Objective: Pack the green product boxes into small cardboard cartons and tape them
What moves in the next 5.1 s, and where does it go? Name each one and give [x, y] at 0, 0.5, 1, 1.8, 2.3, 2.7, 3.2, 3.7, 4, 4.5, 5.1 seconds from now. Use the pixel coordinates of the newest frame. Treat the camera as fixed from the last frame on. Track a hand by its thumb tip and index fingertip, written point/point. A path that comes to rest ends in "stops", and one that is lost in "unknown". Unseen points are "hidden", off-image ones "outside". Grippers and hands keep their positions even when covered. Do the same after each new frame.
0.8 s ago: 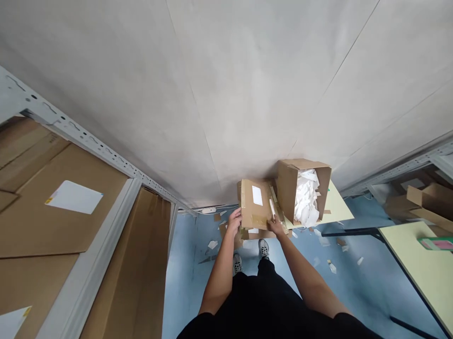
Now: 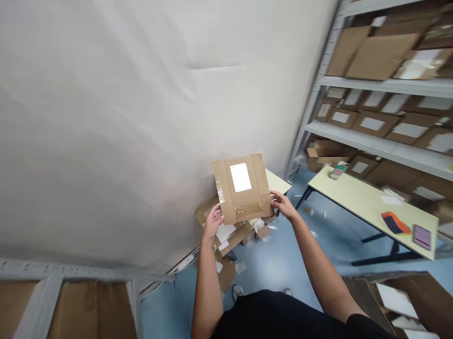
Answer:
small brown cardboard carton with white label: [243, 188] [357, 186] [390, 183] [382, 167] [374, 176] [382, 173] [374, 173] [374, 169] [375, 172] [372, 172] [368, 176]
left hand: [225, 216]/[221, 204] [318, 200]/[314, 188] [347, 192]/[347, 184] [352, 171]/[350, 167] [363, 181]/[353, 172] unknown
right hand: [271, 204]/[267, 192] [375, 218]/[370, 204] [404, 215]/[406, 207] [394, 191]/[392, 186] [360, 196]/[363, 189] [385, 191]/[388, 196] [380, 183]/[381, 186] [378, 181]/[382, 180] [381, 180]/[386, 181] [381, 182]/[384, 183] [380, 185]/[382, 188]

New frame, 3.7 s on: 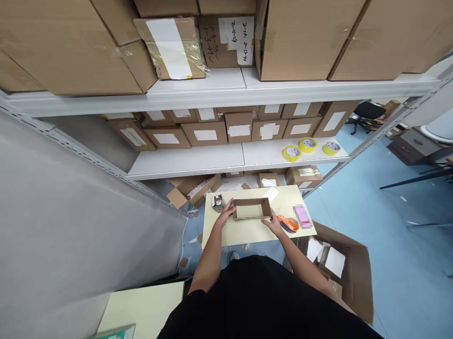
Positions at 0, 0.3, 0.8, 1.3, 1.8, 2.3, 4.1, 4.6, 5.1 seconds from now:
small brown cardboard carton with white label: [251, 209] [254, 212] [252, 212] [252, 214] [252, 212] [253, 211] [261, 227] stops
orange and blue tape dispenser: [288, 224] [288, 224] [288, 224] [288, 224] [288, 224] [283, 221] [266, 225] stops
right hand: [262, 220]/[264, 208] [264, 218]/[267, 206] [265, 217]/[267, 208] [266, 214]/[268, 209] [265, 212]/[267, 209] [289, 221]/[290, 217] [266, 231]/[266, 227] stops

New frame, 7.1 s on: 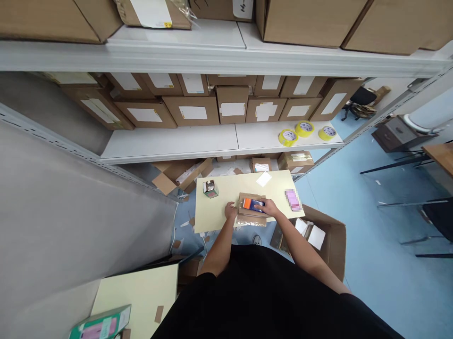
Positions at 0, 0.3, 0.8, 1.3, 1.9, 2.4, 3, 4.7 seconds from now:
small brown cardboard carton with white label: [251, 210] [253, 210] [254, 209] [254, 208] [254, 208] [253, 207] [253, 207] [247, 196]
orange and blue tape dispenser: [253, 204] [253, 204] [256, 205] [289, 207] [283, 208] stops
right hand: [254, 205]/[256, 204] [254, 205]/[257, 204] [256, 206]/[261, 204] [290, 207]/[296, 206] [283, 208]/[287, 205] [285, 209]/[285, 208] [269, 210]/[270, 202] [263, 215]/[261, 202]

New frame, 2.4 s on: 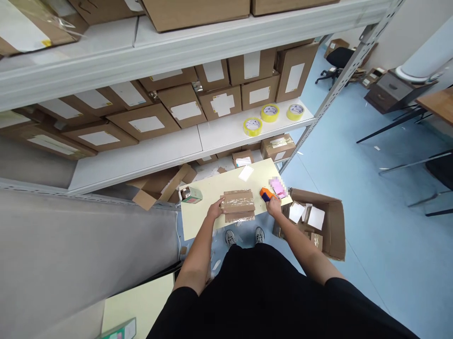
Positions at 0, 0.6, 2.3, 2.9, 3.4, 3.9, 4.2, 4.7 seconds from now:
small brown cardboard carton with white label: [238, 205] [238, 205] [229, 196] [226, 199] [229, 201] [230, 201] [232, 208] [212, 252]
right hand: [268, 201]/[270, 200] [250, 206]/[252, 197] [246, 212]/[244, 199] [232, 202]/[230, 199] [239, 210]/[241, 193] [239, 201]/[239, 186] [235, 196]/[235, 190] [207, 246]/[197, 238]

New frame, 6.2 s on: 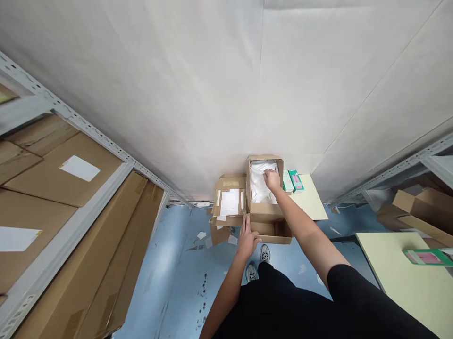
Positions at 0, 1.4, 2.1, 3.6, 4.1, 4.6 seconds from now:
small brown cardboard carton with white label: [270, 229] [326, 238] outside outside stops
green product box: [428, 257] [428, 257] [428, 257] [405, 237] [450, 281] [430, 305]
bunch of white packing paper: [268, 176] [329, 245] outside outside outside hidden
left hand: [259, 240]/[259, 238] [303, 247]/[303, 246] [439, 322]/[437, 321] [431, 233]/[425, 221] outside [450, 296]/[452, 283]
right hand: [264, 174]/[263, 174] [331, 246]/[330, 233] outside unknown

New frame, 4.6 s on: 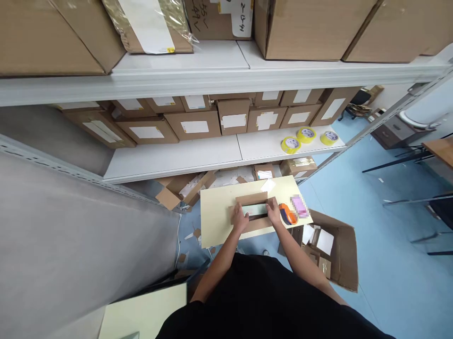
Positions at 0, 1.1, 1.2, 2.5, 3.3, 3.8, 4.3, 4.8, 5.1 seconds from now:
small brown cardboard carton with white label: [254, 212] [279, 218] [283, 226] outside outside outside outside [274, 261] [271, 236]
green product box: [255, 210] [268, 217] [270, 225] outside outside outside [241, 329] [267, 239] hidden
bunch of white packing paper: hidden hidden hidden hidden outside outside outside [262, 259] [264, 234]
left hand: [248, 213]/[240, 203] [269, 234]/[268, 232] [272, 241]/[272, 239] outside outside outside outside [261, 273]/[260, 270] [258, 249]/[257, 245]

